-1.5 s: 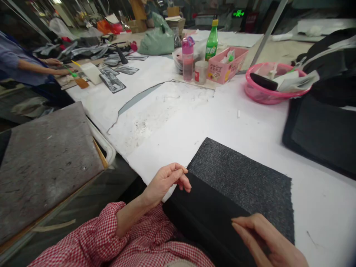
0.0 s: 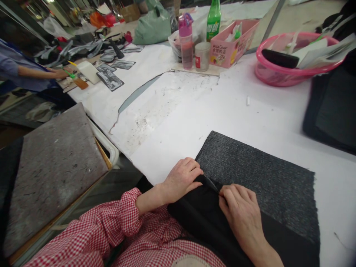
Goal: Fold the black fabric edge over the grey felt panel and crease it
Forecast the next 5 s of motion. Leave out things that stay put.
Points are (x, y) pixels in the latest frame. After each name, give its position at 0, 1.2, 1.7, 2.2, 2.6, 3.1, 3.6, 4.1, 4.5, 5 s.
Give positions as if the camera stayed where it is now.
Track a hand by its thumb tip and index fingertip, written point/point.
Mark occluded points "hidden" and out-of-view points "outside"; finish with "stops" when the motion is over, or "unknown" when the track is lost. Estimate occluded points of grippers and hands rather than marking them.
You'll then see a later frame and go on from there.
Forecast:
black fabric: (228, 226) (229, 229) (230, 228) (230, 228) (229, 224) (226, 219) (224, 216) stops
left hand: (203, 184)/(203, 175) (203, 188)/(205, 169) (210, 186)/(205, 184) (211, 187)/(206, 184) (207, 183)/(205, 179) (199, 176)/(203, 176) (195, 176)/(199, 176) stops
right hand: (223, 194)/(222, 197) (223, 194)/(221, 192) (265, 220)/(277, 225) unknown

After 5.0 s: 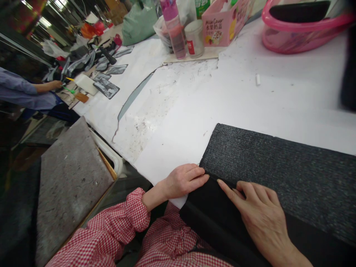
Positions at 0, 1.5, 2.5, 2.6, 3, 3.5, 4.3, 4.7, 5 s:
black fabric: (244, 230) (258, 236) (269, 245) (268, 246) (269, 244) (270, 247) (273, 252) (274, 255) (277, 256)
left hand: (202, 180)/(209, 178) (200, 180)/(211, 176) (209, 186)/(219, 181) (209, 186)/(219, 181) (209, 187)/(223, 183) (214, 188)/(226, 183) (223, 193)/(239, 190) (232, 199)/(250, 196) (241, 203)/(257, 200)
right hand: (239, 193)/(222, 181) (235, 193)/(220, 180) (244, 199)/(230, 185) (247, 201)/(233, 187) (251, 200)/(235, 186) (257, 204)/(240, 189) (274, 214)/(255, 197) (288, 221)/(268, 203) (300, 226)/(277, 208)

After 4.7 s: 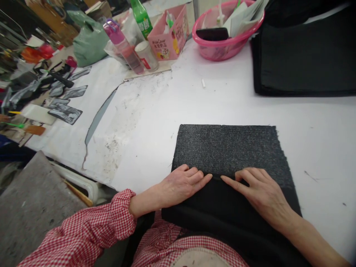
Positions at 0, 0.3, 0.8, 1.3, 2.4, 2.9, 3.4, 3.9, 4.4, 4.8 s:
black fabric: (231, 214) (233, 213) (235, 216) (236, 216) (235, 218) (236, 219) stops
left hand: (199, 183)/(211, 176) (205, 184)/(216, 177) (214, 186)/(226, 178) (220, 187)/(232, 180) (233, 190)/(246, 183) (246, 195)/(256, 185) (250, 194)/(262, 186) (255, 195)/(271, 188) (263, 196)/(277, 189) (271, 199)/(280, 192)
right hand: (238, 185)/(223, 177) (245, 186)/(228, 178) (249, 187)/(233, 179) (261, 190)/(244, 181) (275, 193)/(257, 184) (280, 192)/(263, 185) (289, 194)/(271, 185) (301, 197)/(281, 187) (306, 199)/(286, 189) (309, 200)/(292, 189)

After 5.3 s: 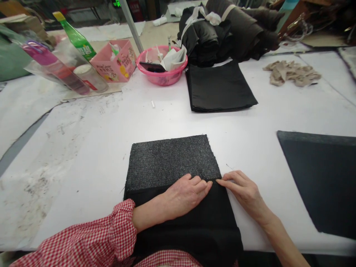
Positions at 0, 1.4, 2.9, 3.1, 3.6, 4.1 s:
left hand: (204, 192)/(212, 183) (209, 192)/(216, 183) (212, 191)/(217, 184) (212, 191)/(214, 185) (200, 195)/(206, 188) (179, 200)/(189, 194)
right hand: (228, 184)/(218, 182) (229, 184)/(221, 182) (232, 189)/(221, 180) (230, 192)/(220, 181) (236, 192)/(225, 181) (218, 184)/(219, 184)

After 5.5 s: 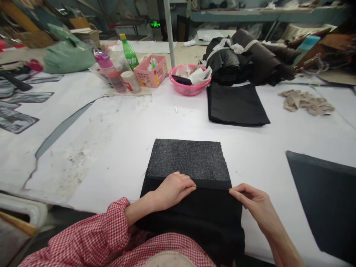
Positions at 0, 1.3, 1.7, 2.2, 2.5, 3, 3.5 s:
black fabric: (190, 217) (191, 231) (187, 222) (181, 214) (182, 205) stops
left hand: (195, 189)/(194, 191) (134, 226)/(134, 232) (131, 231)/(128, 240) (162, 234)/(168, 207) (152, 234)/(165, 205) (161, 186)/(160, 176) (172, 186)/(170, 180)
right hand: (231, 191)/(232, 193) (243, 232)/(246, 221) (185, 234)/(184, 234) (186, 230)/(187, 227) (175, 184)/(179, 179) (175, 183)/(177, 185) (176, 184)/(178, 187)

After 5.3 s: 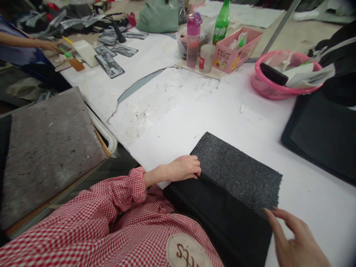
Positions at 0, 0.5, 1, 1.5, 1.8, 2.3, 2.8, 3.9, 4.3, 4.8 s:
black fabric: (220, 219) (215, 213) (212, 209) stops
left hand: (199, 179)/(197, 177) (198, 175)/(197, 172) (191, 169)/(192, 171) (188, 168)/(191, 169) (188, 168)/(191, 168) (189, 169)/(191, 168) (188, 169)/(191, 168) (183, 166)/(186, 166) (186, 168)/(190, 167) (189, 171)/(195, 171)

